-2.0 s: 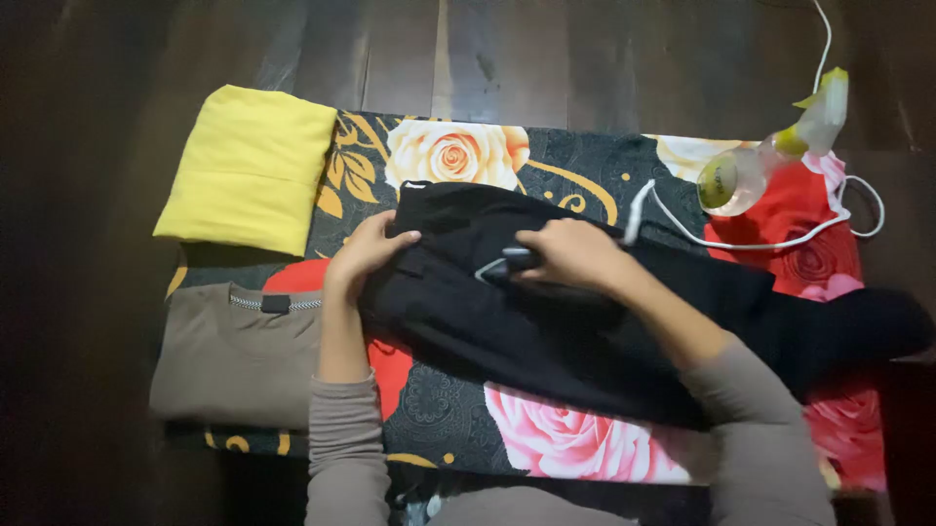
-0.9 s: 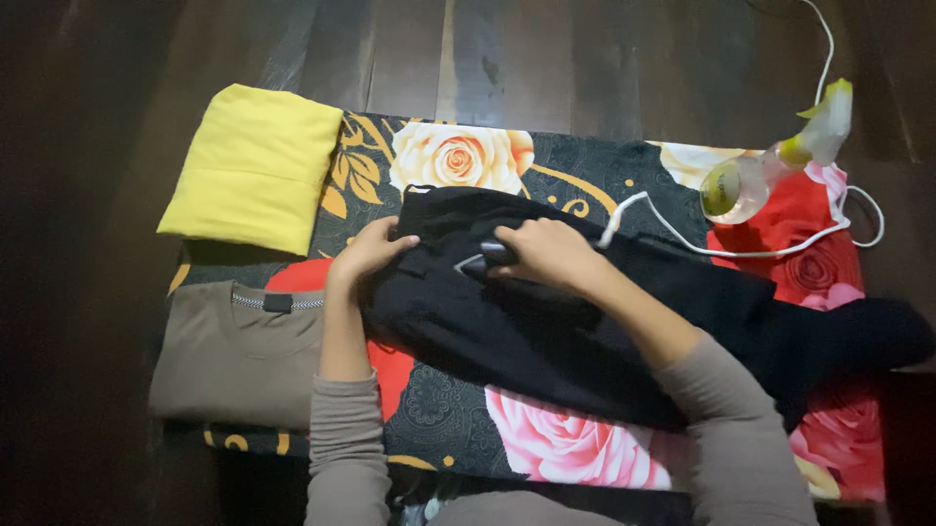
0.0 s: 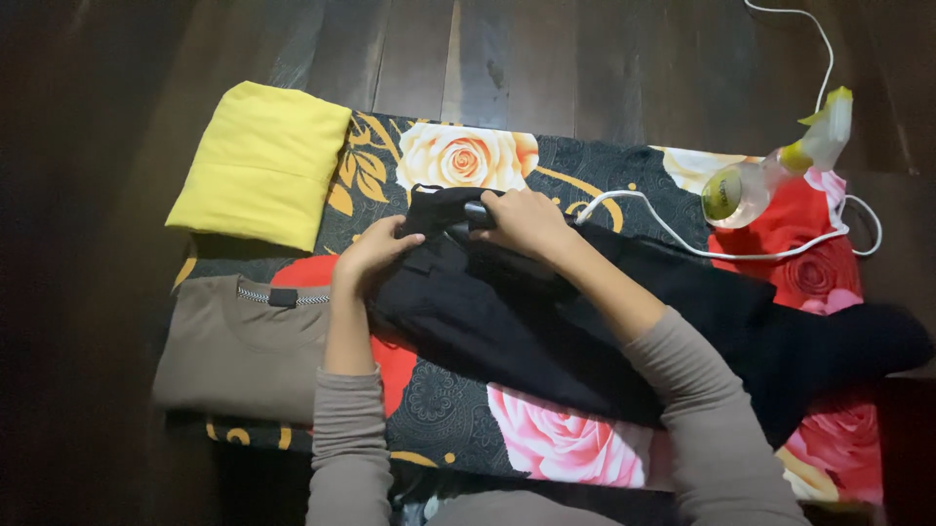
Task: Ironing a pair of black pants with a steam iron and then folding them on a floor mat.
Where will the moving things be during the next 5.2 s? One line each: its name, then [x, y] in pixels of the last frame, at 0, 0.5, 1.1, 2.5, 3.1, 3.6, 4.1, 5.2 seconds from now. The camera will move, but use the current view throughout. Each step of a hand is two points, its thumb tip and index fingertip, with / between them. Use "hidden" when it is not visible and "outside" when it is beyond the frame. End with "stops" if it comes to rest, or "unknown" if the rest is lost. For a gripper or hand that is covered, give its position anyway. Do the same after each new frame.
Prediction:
black steam iron: [510, 241] [503, 241] [525, 247] [551, 228] [561, 234] [624, 309] [593, 321] [558, 329]
left hand: [422, 239]/[402, 219] [420, 236]/[401, 218] [419, 236]/[401, 219] [430, 233]/[414, 220] [428, 236]/[414, 223] [412, 286]/[372, 255] [383, 306]/[369, 278] [445, 308]/[438, 303]
right hand: [475, 241]/[491, 208] [468, 240]/[486, 212] [490, 251]/[501, 224] [518, 213]/[534, 186] [527, 223]/[545, 195] [601, 310]/[610, 273] [560, 333]/[584, 302] [524, 339]/[551, 313]

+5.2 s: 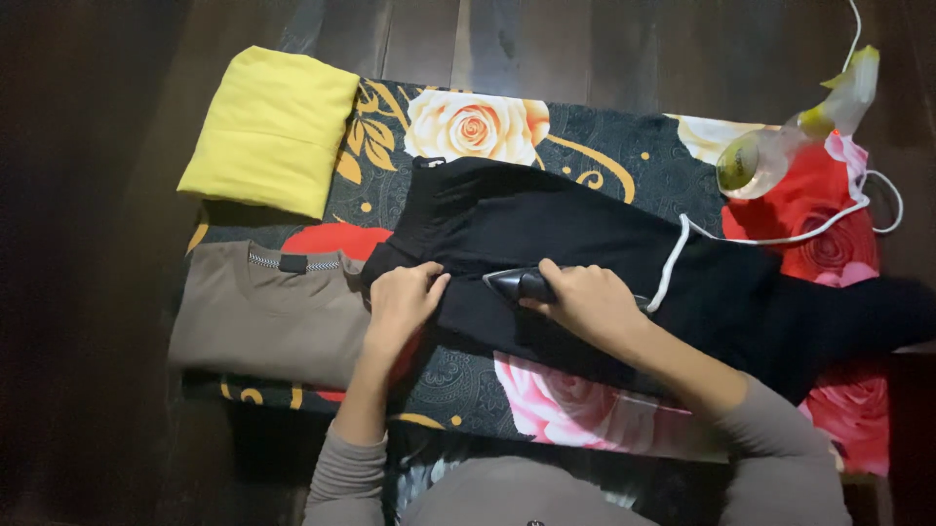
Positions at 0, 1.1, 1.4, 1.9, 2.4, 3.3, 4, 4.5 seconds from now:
black steam iron: [559, 295] [510, 288] [504, 283] [498, 295] [573, 297] [526, 270] [506, 275] [607, 310]
left hand: [448, 275]/[440, 271] [414, 261]/[406, 258] [410, 254]/[411, 227] [407, 253]/[409, 227] [407, 251]/[408, 225] [408, 227]/[386, 213] stops
right hand: [524, 305]/[552, 280] [477, 307]/[497, 278] [475, 297]/[497, 266] [465, 317]/[485, 291] [537, 310]/[566, 285] [497, 280]/[520, 253] [472, 282]/[499, 257] [569, 315]/[600, 294]

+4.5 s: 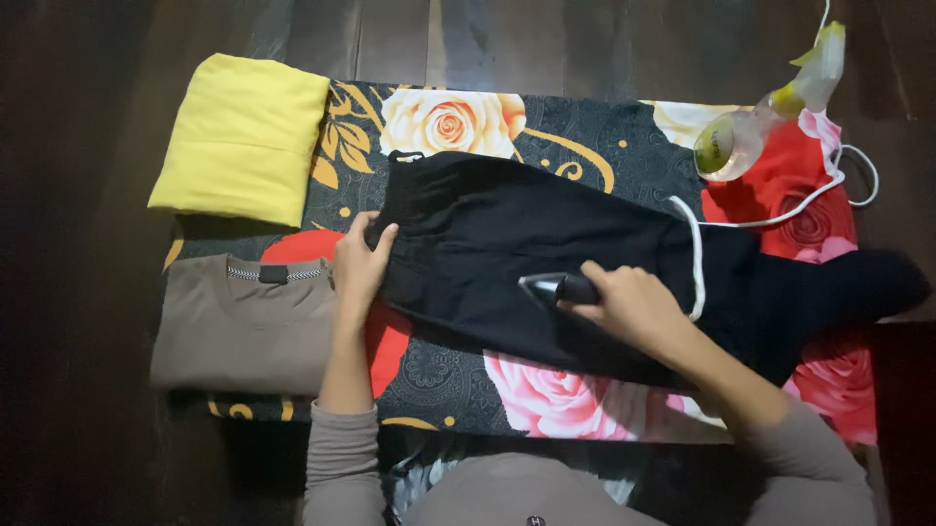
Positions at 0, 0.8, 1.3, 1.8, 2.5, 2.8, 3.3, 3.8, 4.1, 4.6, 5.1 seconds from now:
black steam iron: [600, 300] [511, 294] [522, 291] [554, 290] [580, 326] [602, 291] [592, 306] [597, 304] [578, 246] [574, 222] [530, 203]
left hand: [394, 226]/[377, 215] [396, 228]/[378, 217] [396, 229]/[378, 219] [396, 228]/[379, 220] [396, 229]/[378, 220] [395, 230]/[376, 220] [394, 228]/[375, 218] [393, 233]/[368, 222] [431, 186]/[370, 147] [418, 184]/[389, 160] [428, 183]/[399, 166]
right hand: [563, 307]/[592, 284] [477, 313]/[499, 286] [492, 311]/[508, 279] [522, 302]/[545, 276] [545, 346]/[568, 317] [567, 297]/[600, 276] [559, 321]/[585, 294] [565, 318]/[589, 284] [547, 248]/[568, 221] [540, 211]/[553, 181] [502, 196]/[510, 162]

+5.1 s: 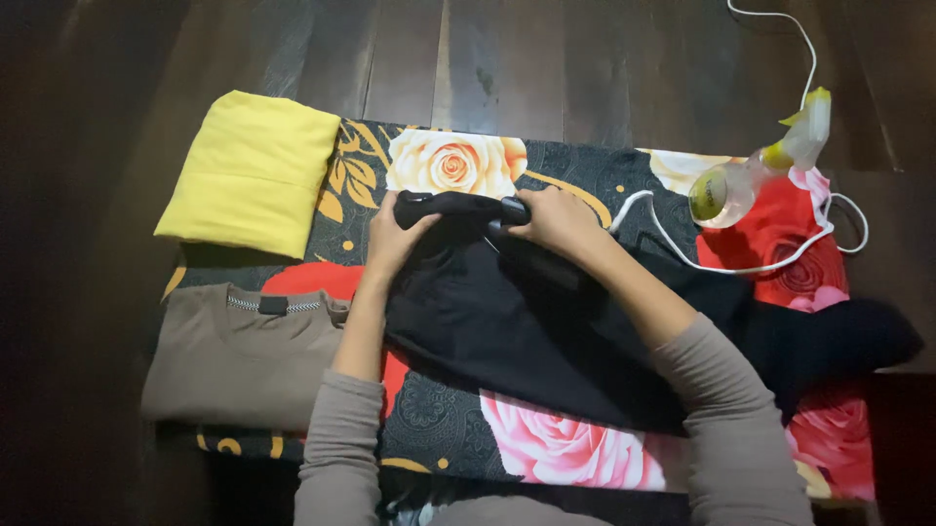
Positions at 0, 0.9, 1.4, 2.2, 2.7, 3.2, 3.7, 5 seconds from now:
black steam iron: [537, 240] [541, 238] [544, 246] [602, 264] [546, 243] [594, 258] [593, 258] [573, 249]
left hand: [438, 217]/[410, 199] [431, 215]/[411, 201] [419, 202]/[407, 199] [422, 205]/[409, 202] stops
right hand: [509, 232]/[518, 200] [514, 232]/[527, 211] [514, 234]/[528, 211] [569, 252]/[583, 230] [517, 228]/[533, 209] [560, 248]/[581, 222] [560, 250]/[580, 216] [541, 240]/[560, 218]

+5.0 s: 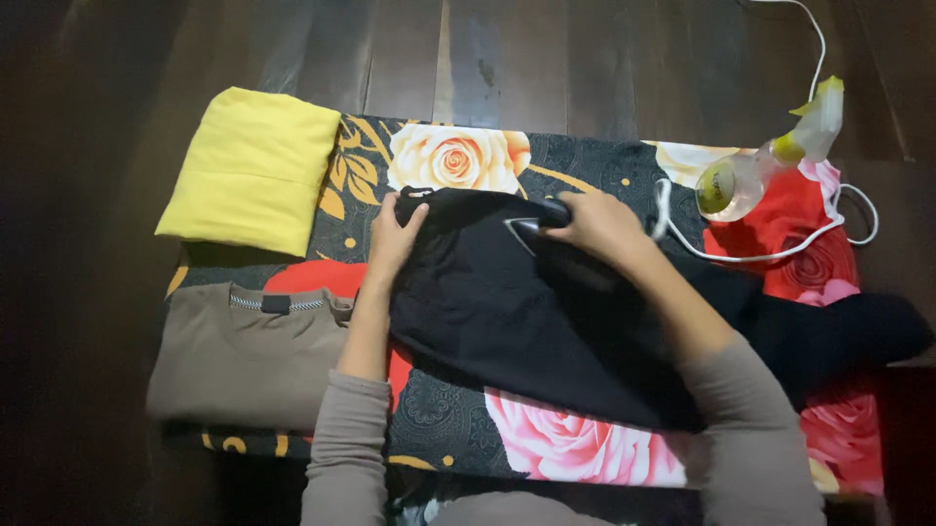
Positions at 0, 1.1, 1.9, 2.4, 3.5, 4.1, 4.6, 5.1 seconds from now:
black steam iron: [576, 244] [533, 247] [528, 253] [541, 239] [633, 156] [641, 174] stops
left hand: [425, 206]/[405, 197] [426, 207]/[408, 197] [427, 206]/[405, 195] [426, 207]/[405, 195] [426, 205]/[405, 195] [556, 246]/[564, 222] [682, 284]/[699, 260] [689, 286]/[690, 259]
right hand: [544, 234]/[563, 213] [510, 256]/[521, 228] [511, 264]/[494, 227] [518, 243]/[521, 215] [645, 159]/[662, 163] [659, 242]/[682, 218] [630, 394]/[632, 371] [658, 421]/[640, 426]

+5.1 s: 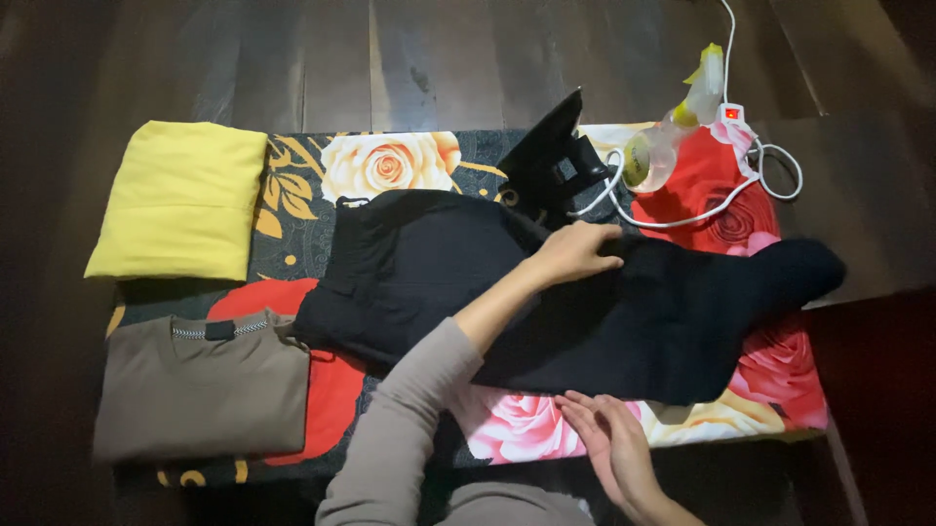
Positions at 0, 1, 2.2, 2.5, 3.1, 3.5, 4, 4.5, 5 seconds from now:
black pants: [563, 310] [498, 297] [350, 148] [307, 120] [451, 312] [475, 320] [504, 311] [506, 316] [522, 322]
left hand: [620, 263]/[619, 238] [432, 254]/[402, 254] [176, 41]/[160, 73] [209, 154]/[171, 150] [434, 469]/[452, 425] [508, 481]/[528, 467] [439, 295]/[447, 276] [422, 242]/[422, 220] [457, 192]/[453, 165]
right hand: [605, 398]/[589, 405] [546, 356]/[541, 337] outside [562, 59]/[559, 49] [581, 354]/[578, 339] [611, 337]/[610, 332] [623, 297]/[633, 294] [612, 309]/[629, 306] [660, 298]/[675, 297]

